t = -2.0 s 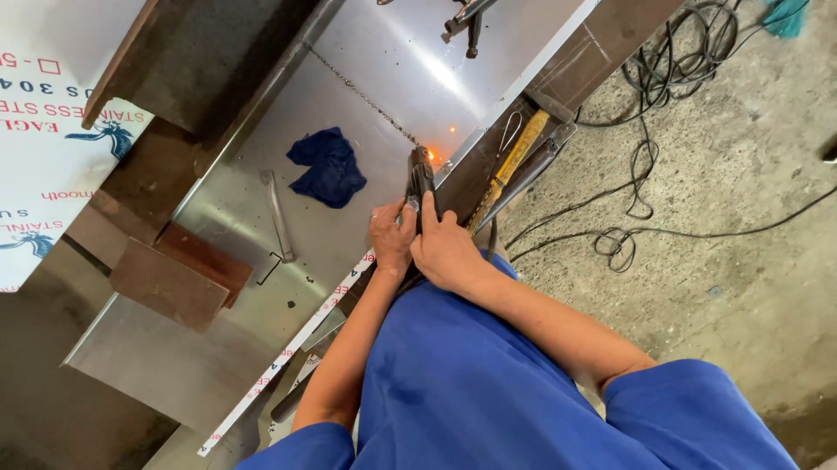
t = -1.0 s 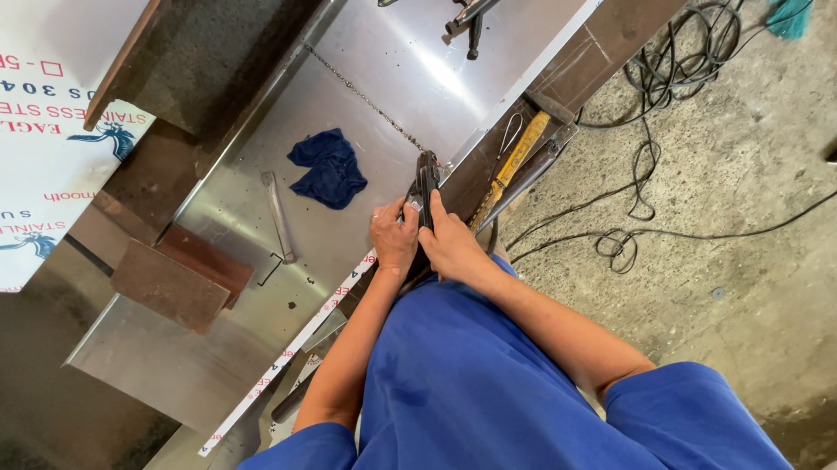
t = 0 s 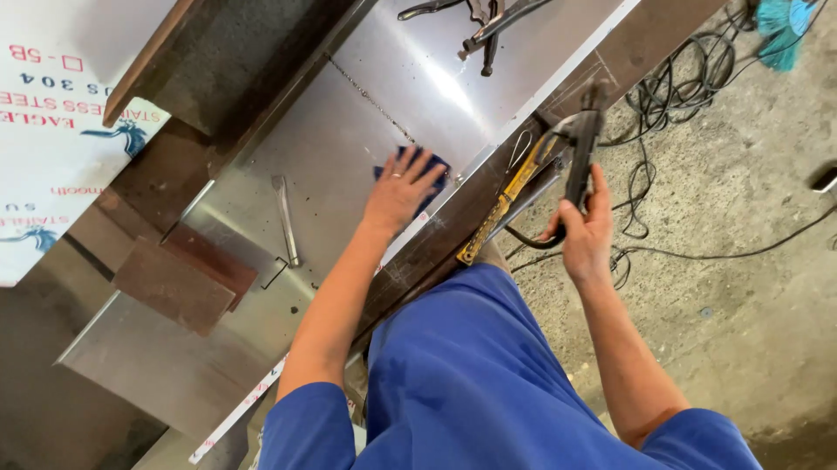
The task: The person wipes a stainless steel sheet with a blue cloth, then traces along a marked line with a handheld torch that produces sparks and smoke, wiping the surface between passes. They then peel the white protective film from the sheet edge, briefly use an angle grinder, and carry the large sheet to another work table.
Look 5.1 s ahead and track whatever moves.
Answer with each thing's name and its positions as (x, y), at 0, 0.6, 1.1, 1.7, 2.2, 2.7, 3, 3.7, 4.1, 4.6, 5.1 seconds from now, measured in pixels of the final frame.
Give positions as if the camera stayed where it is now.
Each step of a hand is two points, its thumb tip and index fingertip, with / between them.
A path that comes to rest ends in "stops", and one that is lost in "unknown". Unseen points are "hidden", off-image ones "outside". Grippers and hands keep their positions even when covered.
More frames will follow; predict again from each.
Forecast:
black handheld welding torch: (583, 146) (657, 63) (597, 52) (646, 100) stops
dark blue cloth: (416, 176) (439, 156) (434, 154) (421, 195) (427, 198) (441, 191) (444, 185) (354, 104) (402, 100) (324, 146) (402, 87)
left hand: (433, 192)/(439, 165) (449, 184)/(466, 163) (432, 175)/(460, 166) (430, 219)/(447, 204) (426, 216)/(446, 206) (446, 202)/(463, 195) (449, 193)/(465, 189) (377, 92)/(369, 77) (435, 106)/(433, 82) (344, 128)/(326, 114) (434, 87)/(426, 61)
right hand: (565, 206)/(594, 166) (631, 116)/(660, 92) (614, 88)/(628, 63) (525, 201)/(541, 204) (518, 197)/(538, 208) (547, 183)/(589, 182) (551, 183)/(593, 184) (549, 185)/(592, 183) (547, 187)/(589, 185) stops

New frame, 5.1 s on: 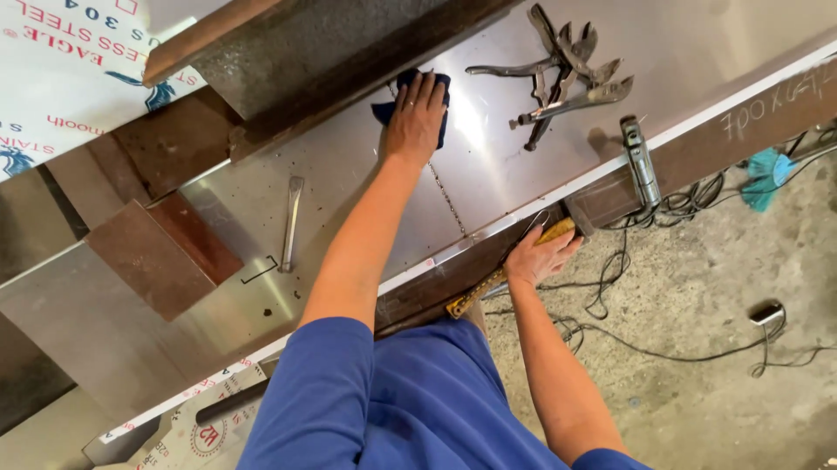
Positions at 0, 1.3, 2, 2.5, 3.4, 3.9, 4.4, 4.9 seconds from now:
dark blue cloth: (415, 104) (411, 153) (402, 174) (390, 126) (390, 122) (388, 122) (392, 138) (404, 124)
left hand: (446, 110)/(441, 84) (424, 161)/(441, 145) (417, 179)/(391, 138) (398, 147)/(395, 119) (401, 136)/(402, 119) (391, 136)/(384, 116) (399, 151)/(394, 135) (408, 144)/(402, 121)

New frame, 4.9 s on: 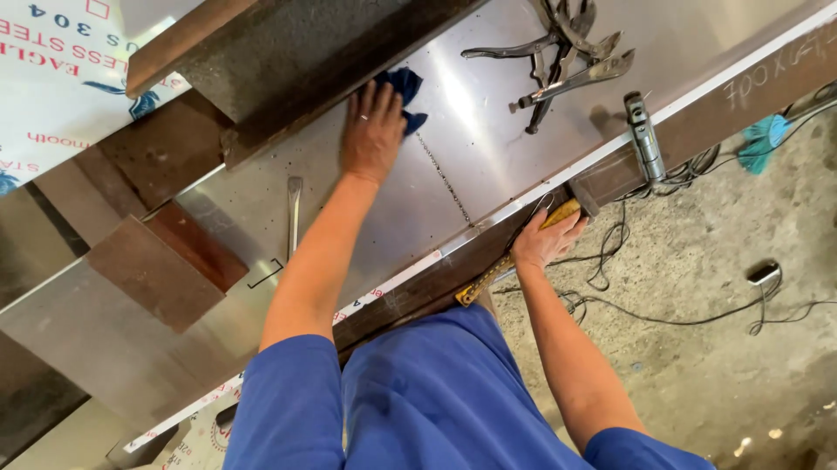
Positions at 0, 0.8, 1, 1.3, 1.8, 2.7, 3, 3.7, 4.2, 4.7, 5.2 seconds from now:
dark blue cloth: (399, 98) (425, 85) (470, 143) (482, 175) (468, 194) (457, 211) (455, 195) (398, 159) (416, 159) (433, 148) (439, 165)
left hand: (403, 120)/(397, 95) (439, 102)/(421, 66) (475, 171)/(473, 132) (470, 200)/(487, 168) (459, 229)/(470, 199) (444, 237)/(467, 231) (446, 214)/(459, 195) (407, 180)/(414, 156) (423, 189)/(430, 162) (433, 174)/(443, 147) (442, 187)/(450, 163)
right hand: (545, 207)/(585, 209) (548, 205)/(589, 208) (546, 203)/(586, 207) (545, 203)/(586, 207) (541, 207)/(580, 209) (541, 213)/(579, 216) (538, 214)/(574, 216) (528, 219)/(563, 220) (535, 222)/(570, 222) (542, 221)/(580, 222) (541, 222)/(581, 222)

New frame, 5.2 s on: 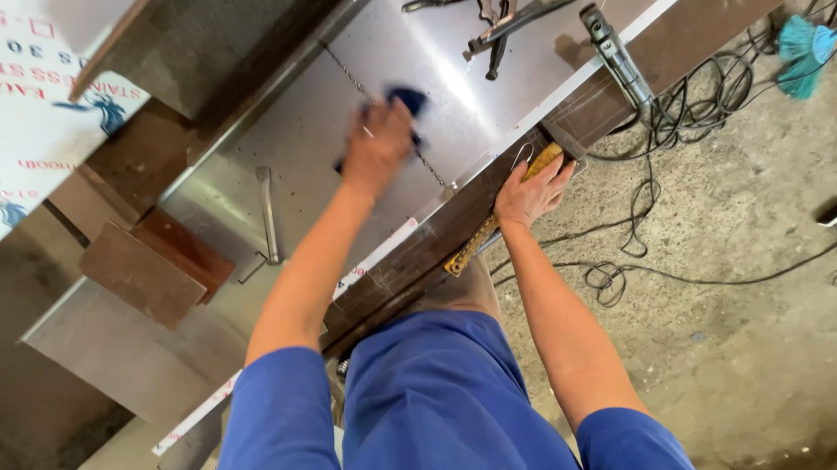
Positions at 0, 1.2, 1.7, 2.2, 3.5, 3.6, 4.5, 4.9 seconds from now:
dark blue cloth: (398, 117) (348, 74) (401, 198) (388, 155) (313, 52) (311, 45) outside outside
flat steel chisel: (268, 215) (268, 215) (268, 215) (268, 215) (228, 115) (228, 106) (209, 52) outside
left hand: (407, 141)/(408, 114) (365, 86)/(339, 63) (408, 211)/(407, 190) (359, 146)/(361, 142) (244, 139)/(232, 136) (246, 131)/(234, 126) (222, 80)/(208, 72) outside
right hand: (523, 161)/(567, 153) (534, 162)/(577, 155) (537, 157)/(575, 145) (576, 126)/(619, 116) (323, 48)/(325, 31) (315, 41)/(322, 34) unknown

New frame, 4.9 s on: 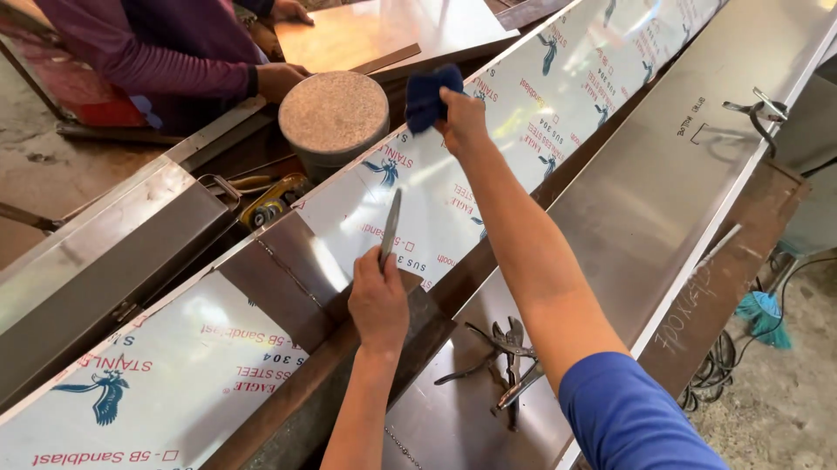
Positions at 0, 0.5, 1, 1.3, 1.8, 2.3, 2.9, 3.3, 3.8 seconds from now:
flat steel chisel: (390, 231) (394, 389) (436, 421) (421, 427) (422, 445) (421, 443) (403, 446) (404, 458) (340, 426)
small rusty steel beam offcut: (228, 435) (228, 435) (228, 435) (240, 422) (275, 412) (316, 409) (351, 425) outside outside
left hand: (390, 260)/(380, 252) (399, 412)/(388, 404) outside outside outside outside outside outside outside
right hand: (444, 92)/(440, 95) (442, 378)/(436, 380) (428, 439)/(425, 445) (436, 434)/(437, 422) (417, 457)/(438, 438) (419, 450)/(439, 434) (406, 441)/(435, 433) (403, 452)/(430, 430) (342, 412)/(364, 388)

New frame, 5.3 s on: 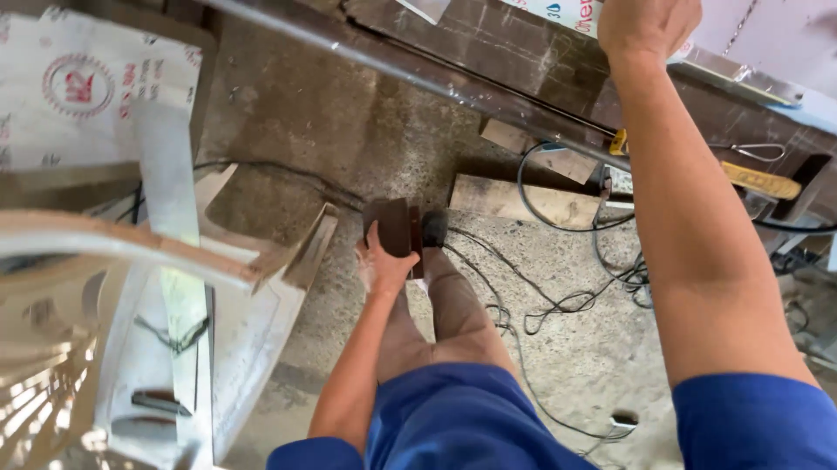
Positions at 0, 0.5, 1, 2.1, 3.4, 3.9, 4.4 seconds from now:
flat steel chisel: hidden hidden hidden (579, 69) (558, 110) stops
small rusty steel beam offcut: (394, 231) (417, 139) hidden hidden hidden hidden hidden
long rusty steel channel beam: outside outside outside outside outside hidden (560, 137)
left hand: (414, 253)/(372, 218) (422, 159)/(425, 120) (444, 140)/(437, 135) (587, 36)/(578, 16) outside outside (299, 82)/(299, 97)

